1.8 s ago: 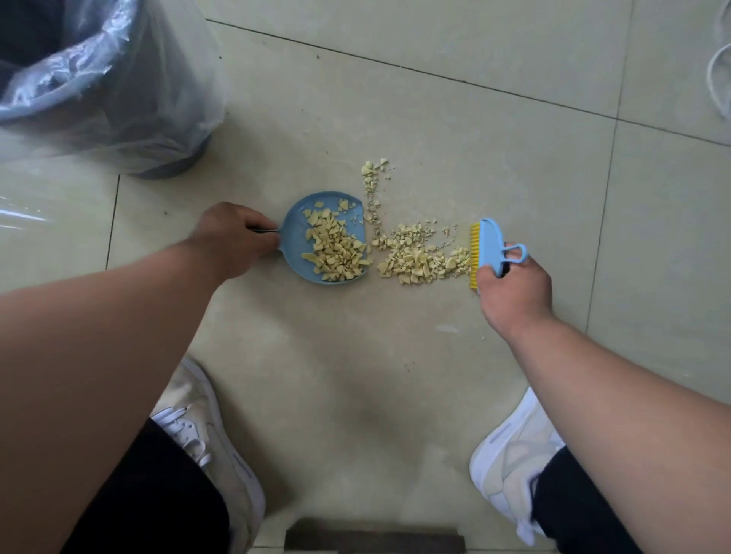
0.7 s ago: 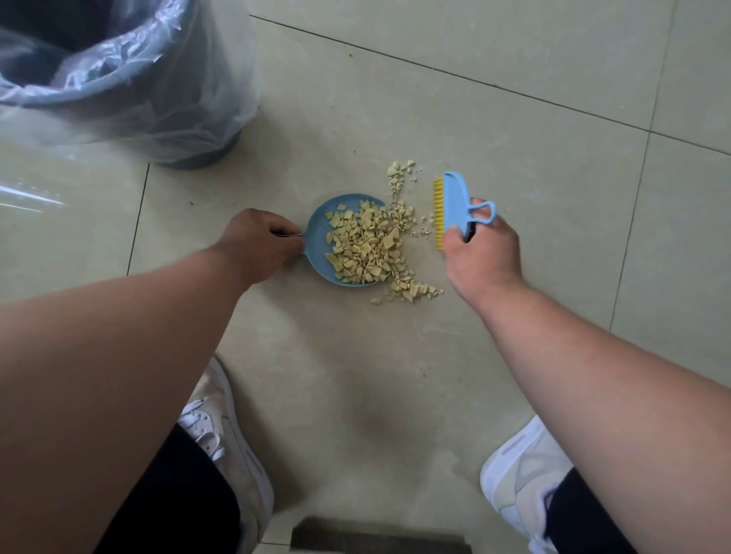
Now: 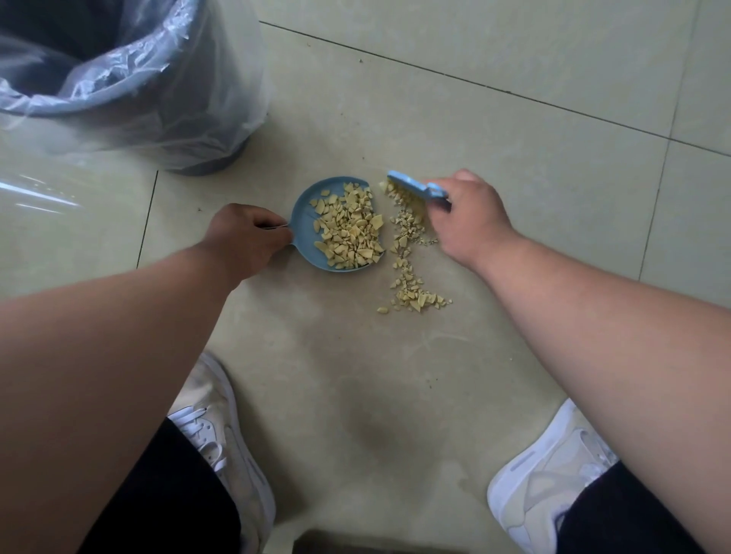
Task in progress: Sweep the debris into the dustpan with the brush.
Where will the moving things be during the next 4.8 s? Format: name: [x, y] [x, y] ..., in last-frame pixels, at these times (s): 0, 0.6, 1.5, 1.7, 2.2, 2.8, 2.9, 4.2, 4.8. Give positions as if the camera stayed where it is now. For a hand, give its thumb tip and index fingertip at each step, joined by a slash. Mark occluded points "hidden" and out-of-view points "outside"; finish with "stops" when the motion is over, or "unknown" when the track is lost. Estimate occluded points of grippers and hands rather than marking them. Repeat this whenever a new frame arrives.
small blue dustpan: [336, 224] [336, 228] [350, 230] [346, 228] [321, 241] [306, 246] [305, 250] [316, 251] [332, 247]
blue hand brush with yellow bristles: [413, 187] [473, 230] [395, 221] [454, 209] [404, 216] [393, 284] [386, 295] [426, 307] [522, 203]
pile of pale yellow debris: [359, 230] [360, 234] [345, 235] [341, 233] [317, 243] [303, 247] [302, 250] [312, 251] [327, 248]
left hand: [295, 230]/[294, 228] [293, 230]/[291, 231] [309, 235]/[306, 236] [302, 231]/[301, 230] [277, 242]/[275, 239] [260, 246]/[259, 245] [259, 250]/[257, 251] [272, 249]/[271, 248] [291, 242]/[287, 243]
right hand: [434, 199]/[416, 199] [480, 253]/[475, 242] [404, 240]/[402, 228] [466, 230]/[463, 227] [421, 229]/[401, 202] [411, 293]/[404, 292] [399, 305]/[392, 300] [444, 307]/[435, 304] [527, 214]/[526, 211]

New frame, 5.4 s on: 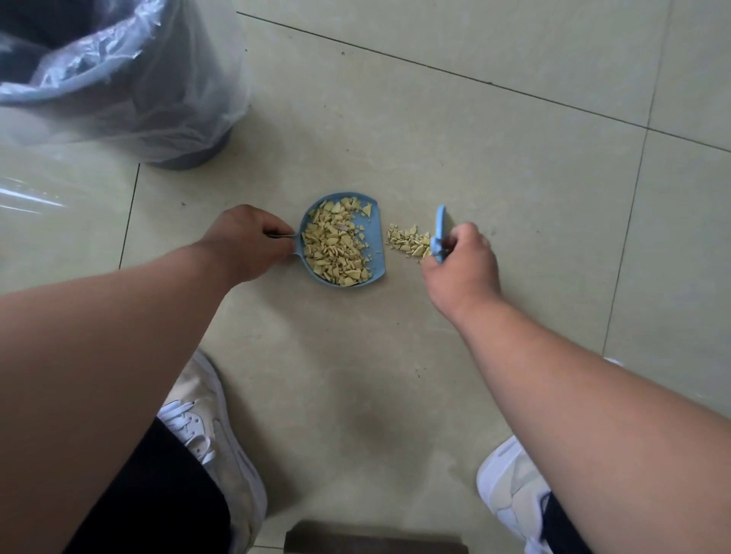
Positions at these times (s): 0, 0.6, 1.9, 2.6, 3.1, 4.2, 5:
small blue dustpan: [342, 239] [343, 243] [323, 245] [307, 235] [306, 243] [320, 237] [299, 239]
blue hand brush with yellow bristles: [441, 232] [379, 220] [420, 215] [397, 295] [401, 204] [362, 227] [449, 218]
pile of pale yellow debris: [337, 240] [339, 244] [320, 246] [305, 238] [302, 245] [314, 239] [299, 242]
left hand: [299, 242]/[296, 241] [301, 243]/[300, 242] [278, 244]/[277, 239] [264, 235]/[260, 226] [259, 241]/[260, 232] [282, 242]/[273, 246] [262, 243]/[255, 243]
right hand: [434, 257]/[445, 246] [387, 243]/[393, 233] [426, 242]/[431, 228] [409, 288]/[405, 283] [416, 206]/[413, 203] [363, 258]/[368, 232] [451, 249]/[452, 223]

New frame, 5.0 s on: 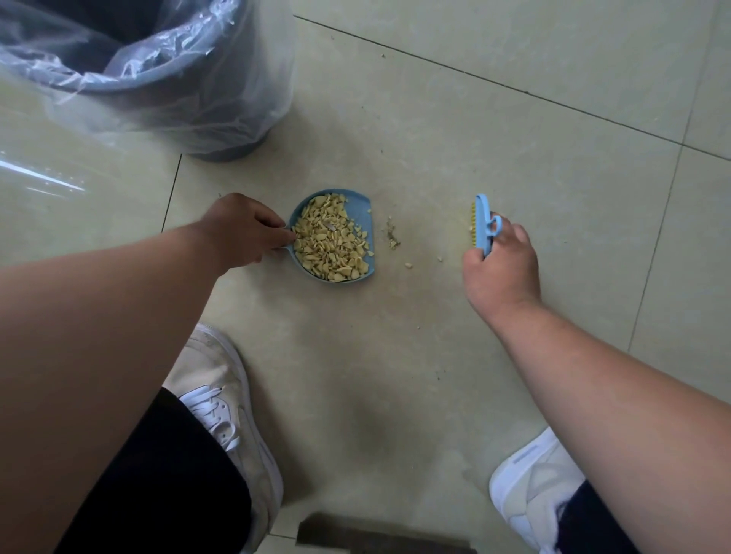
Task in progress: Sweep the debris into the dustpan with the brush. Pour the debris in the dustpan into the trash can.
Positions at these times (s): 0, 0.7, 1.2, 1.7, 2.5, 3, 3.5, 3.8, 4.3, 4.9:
small blue dustpan: [331, 235] [345, 236] [395, 194] [462, 79] outside outside outside outside outside outside
blue hand brush with yellow bristles: [481, 223] [395, 226] [479, 177] [648, 35] outside outside outside outside outside outside
pile of pale yellow debris: [330, 239] [344, 239] [388, 198] [437, 97] outside outside outside outside hidden hidden
left hand: [295, 237]/[288, 237] [310, 238]/[304, 239] [349, 201]/[339, 202] [392, 62]/[368, 74] outside outside outside outside outside outside
right hand: [481, 254]/[483, 229] [394, 255]/[392, 240] [482, 205]/[476, 206] [654, 82]/[642, 110] outside outside outside outside outside outside

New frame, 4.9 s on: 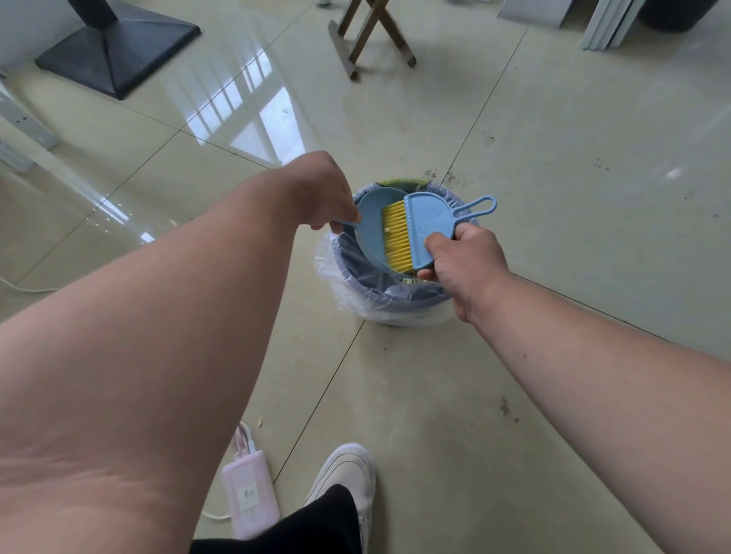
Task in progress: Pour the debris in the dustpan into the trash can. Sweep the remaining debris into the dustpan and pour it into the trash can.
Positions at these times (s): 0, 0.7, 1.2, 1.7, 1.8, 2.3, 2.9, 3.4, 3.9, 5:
small blue dustpan: [375, 231] [384, 232] [381, 236] [383, 235] [383, 229] [422, 228] [572, 285] [532, 388] [468, 430] [436, 426]
blue hand brush with yellow bristles: [421, 228] [462, 217] [470, 236] [455, 219] [453, 218] [519, 238] [662, 297] [600, 386] [525, 433] [517, 428]
left hand: [353, 215]/[342, 228] [347, 215]/[335, 228] [341, 219]/[329, 230] [344, 219]/[333, 230] [347, 214]/[334, 225] [376, 217]/[363, 227] [514, 272]/[506, 280] [475, 387]/[470, 396] [420, 425]/[414, 436] [391, 422]/[389, 424]
right hand: [432, 237]/[426, 234] [470, 232]/[465, 240] [478, 241]/[467, 243] [467, 235]/[456, 240] [467, 232]/[455, 234] [526, 254]/[514, 253] [659, 316]/[647, 310] [604, 409]/[593, 398] [517, 438]/[516, 432] [525, 439]/[521, 447]

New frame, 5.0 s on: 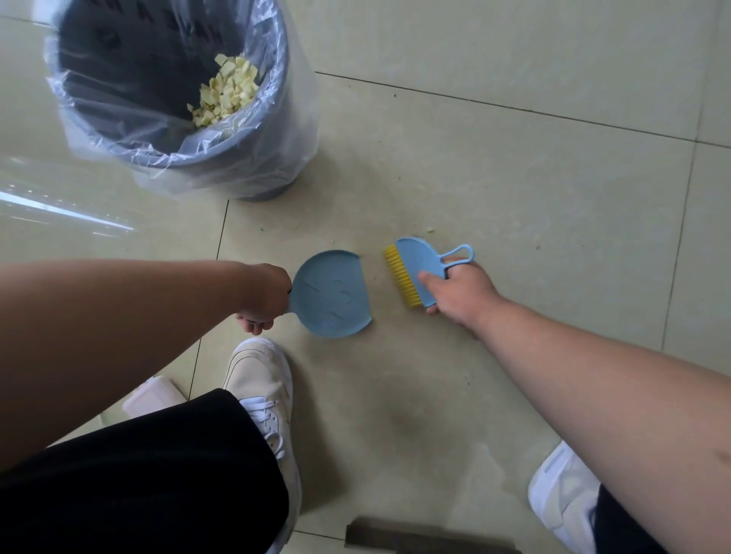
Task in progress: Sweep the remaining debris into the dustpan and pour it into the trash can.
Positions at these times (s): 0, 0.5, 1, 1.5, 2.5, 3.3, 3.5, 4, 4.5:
small blue dustpan: [331, 294] [337, 285] [353, 262] [361, 249] [347, 251] [346, 251] [346, 251] [345, 253] [336, 255]
blue hand brush with yellow bristles: [416, 267] [393, 256] [451, 246] [604, 200] [600, 232] [480, 186] [480, 192] [379, 243] [465, 205]
left hand: [281, 305]/[275, 308] [285, 299]/[282, 299] [309, 270]/[299, 286] [321, 257]/[313, 271] [301, 249]/[284, 263] [301, 249]/[286, 267] [299, 249]/[285, 268] [299, 256]/[297, 265] [285, 254]/[286, 265]
right hand: [423, 276]/[422, 285] [400, 261]/[404, 272] [448, 253]/[443, 261] [608, 217]/[611, 222] [604, 247]/[605, 252] [491, 203]/[487, 201] [492, 212]/[488, 211] [386, 267]/[375, 250] [468, 224]/[470, 220]

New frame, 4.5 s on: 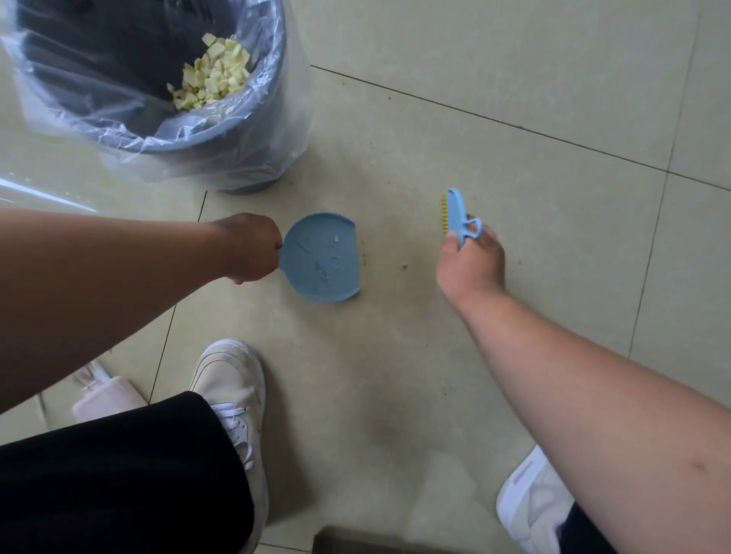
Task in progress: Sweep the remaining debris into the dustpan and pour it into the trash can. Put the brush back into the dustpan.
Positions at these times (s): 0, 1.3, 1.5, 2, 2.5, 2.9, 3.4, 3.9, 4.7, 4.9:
small blue dustpan: [320, 257] [328, 280] [337, 286] [339, 278] [385, 208] [379, 27] [54, 4] [12, 11] outside outside
blue hand brush with yellow bristles: [455, 216] [492, 337] [436, 329] [419, 272] [487, 201] [520, 36] [227, 14] [172, 1] outside outside
left hand: [266, 253]/[266, 264] [267, 264]/[259, 275] [276, 271]/[267, 283] [295, 272]/[276, 282] [322, 219]/[316, 234] [292, 41]/[271, 78] outside outside outside outside
right hand: [457, 235]/[458, 231] [480, 357]/[487, 356] [424, 349]/[433, 345] [418, 286]/[418, 294] [487, 207]/[482, 220] [518, 47]/[508, 54] [219, 34]/[227, 64] [170, 34]/[172, 47] outside outside

